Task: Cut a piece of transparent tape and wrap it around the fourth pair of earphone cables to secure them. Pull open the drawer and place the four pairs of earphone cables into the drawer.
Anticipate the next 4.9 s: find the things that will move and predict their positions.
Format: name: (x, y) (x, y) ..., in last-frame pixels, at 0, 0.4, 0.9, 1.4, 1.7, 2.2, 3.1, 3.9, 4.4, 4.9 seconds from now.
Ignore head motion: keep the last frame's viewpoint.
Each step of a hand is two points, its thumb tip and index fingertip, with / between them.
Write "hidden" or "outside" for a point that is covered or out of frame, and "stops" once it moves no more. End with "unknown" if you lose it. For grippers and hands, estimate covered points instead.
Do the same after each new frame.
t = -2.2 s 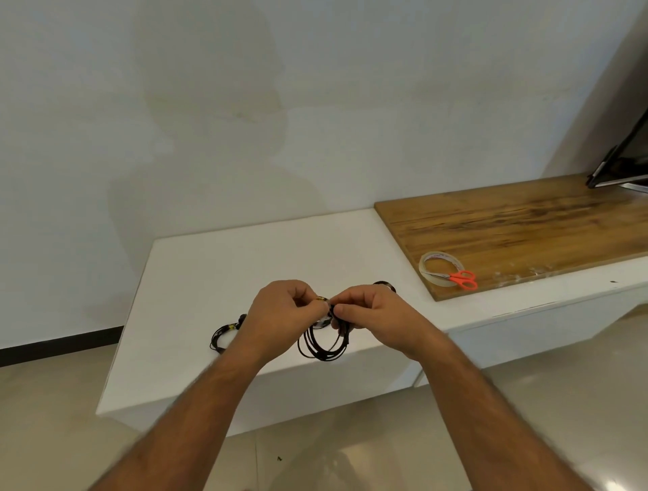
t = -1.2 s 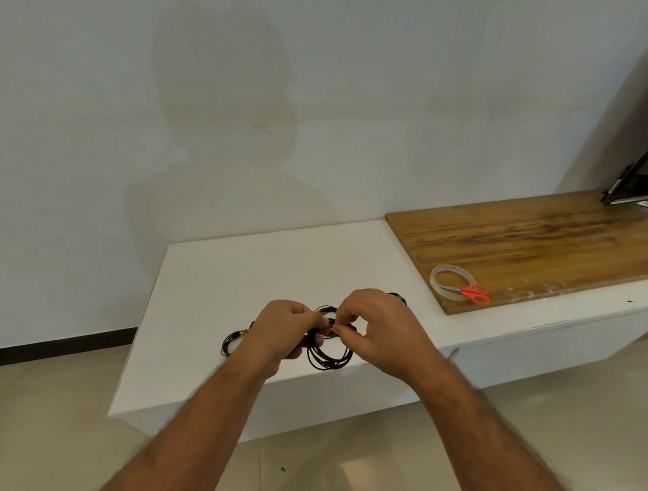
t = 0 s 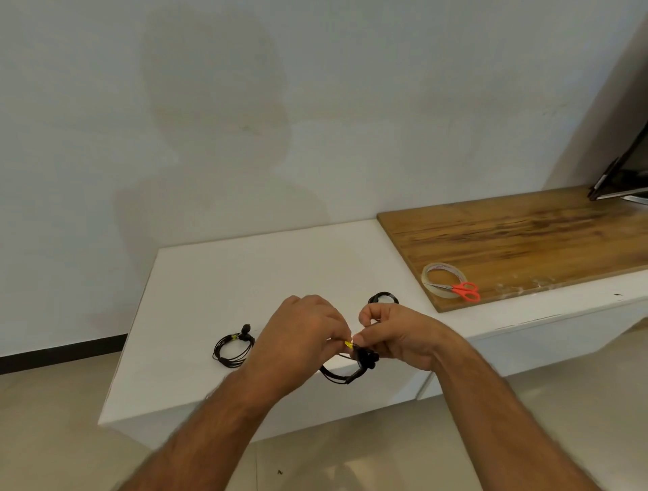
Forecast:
coiled black earphones with yellow tag: (344, 363) (347, 358) (335, 349) (336, 353) (340, 363) (330, 359) (289, 309) (280, 312) (276, 311) (270, 317)
left hand: (351, 344)/(353, 343) (353, 341)/(357, 341) (342, 322)/(341, 329) (346, 323)/(343, 319) (349, 341)/(347, 340) (327, 334)/(322, 345) (279, 293)/(282, 295) (268, 300)/(262, 294) (262, 299)/(265, 300) (252, 307)/(257, 294)
right hand: (353, 344)/(363, 330) (350, 342)/(359, 326) (337, 330)/(335, 323) (341, 333)/(336, 337) (347, 346)/(342, 352) (340, 317)/(333, 307) (337, 294)/(335, 292) (338, 307)/(337, 310) (330, 326)/(331, 335) (323, 333)/(325, 341)

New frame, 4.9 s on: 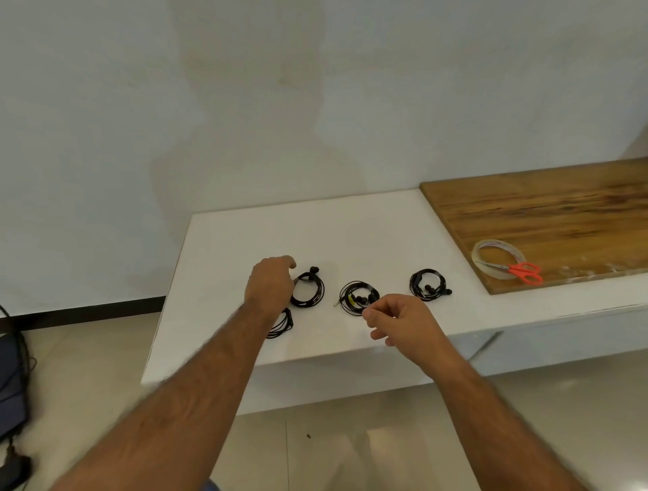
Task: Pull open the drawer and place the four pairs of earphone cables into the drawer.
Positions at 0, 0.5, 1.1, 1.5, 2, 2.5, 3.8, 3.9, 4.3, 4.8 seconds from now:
coiled black earphones with yellow band: (280, 323) (280, 323) (280, 323) (280, 323) (280, 323) (280, 323) (280, 323) (280, 323) (261, 330) (261, 382)
coiled black earphones with yellow label: (358, 298) (358, 298) (358, 298) (358, 298) (358, 298) (358, 298) (358, 298) (358, 298) (358, 300) (361, 332)
white cabinet drawer: (329, 379) (329, 379) (329, 379) (338, 372) (347, 395) (341, 460) stops
left hand: (287, 278)/(292, 264) (336, 288)/(337, 287) (372, 351)/(373, 341) (360, 346)/(362, 337) (360, 363)/(360, 357) (345, 415)/(344, 408) (279, 295)/(279, 298) (259, 289)/(259, 290) (267, 309)/(264, 302) (269, 335)/(269, 330)
right hand: (365, 310)/(367, 318) (362, 386)/(362, 394) (401, 392)/(369, 408) (398, 380)/(361, 377) (402, 398)/(364, 396) (483, 369)/(507, 380) (371, 310)/(378, 319) (379, 287)/(382, 295) (366, 287)/(370, 291) (369, 314)/(367, 314)

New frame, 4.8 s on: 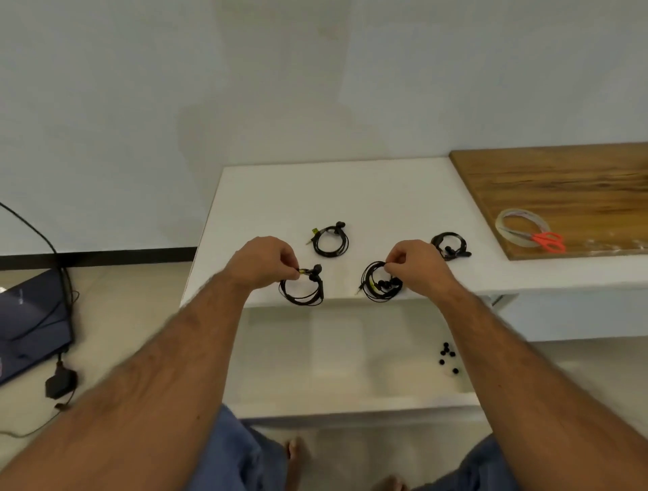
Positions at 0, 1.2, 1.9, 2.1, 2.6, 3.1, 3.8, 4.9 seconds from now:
coiled black earphones with yellow tag: (329, 241) (329, 241) (329, 241) (329, 241) (329, 241) (334, 240) (376, 277) (387, 361)
coiled black earphones with yellow band: (302, 288) (291, 367) (292, 362) (292, 361) stops
coiled black earphones with yellow label: (381, 281) (345, 364) stops
coiled plain black earphones: (450, 246) (450, 246) (450, 246) (450, 246) (450, 246) (448, 244) (486, 297) (445, 313)
left hand: (296, 276)/(296, 272) (284, 359)/(286, 356) (345, 347)/(341, 346) (369, 340)/(365, 344) (344, 234)/(343, 232) (331, 231)/(326, 232) (372, 261)/(367, 259) (381, 357)/(383, 354)
right hand: (389, 267)/(388, 267) (346, 353)/(344, 349) (361, 352)/(358, 348) (378, 343)/(376, 346) (460, 245)/(454, 248) (455, 234)/(460, 244) (453, 276)/(455, 277) (426, 355)/(428, 352)

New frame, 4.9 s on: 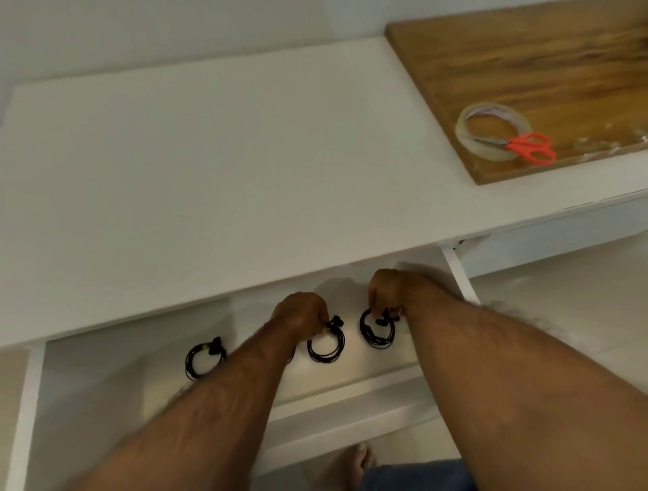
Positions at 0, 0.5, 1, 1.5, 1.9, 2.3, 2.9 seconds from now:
coiled black earphones with yellow tag: (325, 342) (304, 350) (304, 350) (304, 350) (304, 350) (304, 350) hidden
white cabinet drawer: (289, 400) (289, 400) (289, 400) (289, 400) (285, 410) (281, 380) (270, 306)
left hand: (322, 330)/(326, 324) (321, 319)/(318, 303) (321, 339)/(323, 330) (249, 429)/(250, 361) (241, 480)/(237, 332) (238, 415)/(211, 284) (230, 292)/(223, 223)
right hand: (376, 316)/(380, 310) (375, 308)/(382, 304) (370, 328)/(366, 310) (299, 436)/(282, 357) (314, 463)/(266, 331) (295, 395)/(252, 281) (284, 289)/(262, 238)

